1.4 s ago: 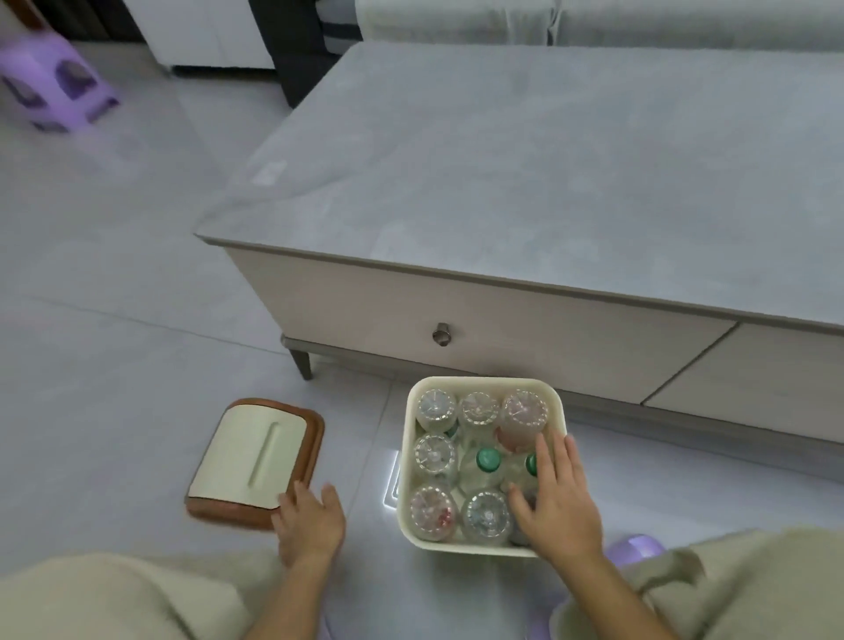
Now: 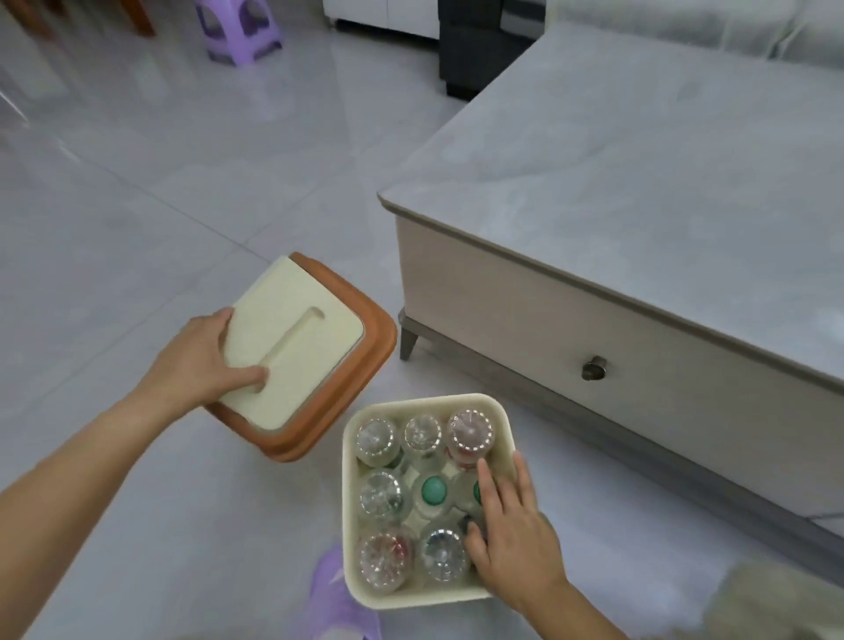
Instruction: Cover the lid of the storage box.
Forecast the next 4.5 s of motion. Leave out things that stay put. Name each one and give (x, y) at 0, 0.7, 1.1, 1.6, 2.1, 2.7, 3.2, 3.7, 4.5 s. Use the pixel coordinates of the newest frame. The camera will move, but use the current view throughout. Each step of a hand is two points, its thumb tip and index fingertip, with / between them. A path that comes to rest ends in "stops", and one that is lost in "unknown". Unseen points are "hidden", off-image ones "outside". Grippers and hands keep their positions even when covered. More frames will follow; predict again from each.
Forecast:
cream lid with brown rim: (301, 354) (438, 518) (425, 512) (427, 503) (430, 512) (428, 512) (423, 533) (388, 512) (364, 242)
cream storage box: (427, 500) (427, 500) (427, 500) (427, 500) hidden hidden (443, 548) (438, 535) (400, 356)
left hand: (268, 375)/(248, 330) (421, 520)/(410, 418) (351, 486)/(367, 497) (344, 433)/(362, 445) (339, 453)/(356, 456) (346, 464)/(359, 452) (332, 485)/(335, 503) (304, 488)/(325, 515) (320, 215)/(316, 247)
right hand: (469, 528)/(483, 464) (523, 521)/(519, 474) (508, 515)/(507, 479) (482, 451)/(501, 404) (491, 455)/(501, 409) (467, 484)/(503, 424) (496, 509)/(506, 459) (428, 469)/(447, 424) (333, 217)/(344, 203)

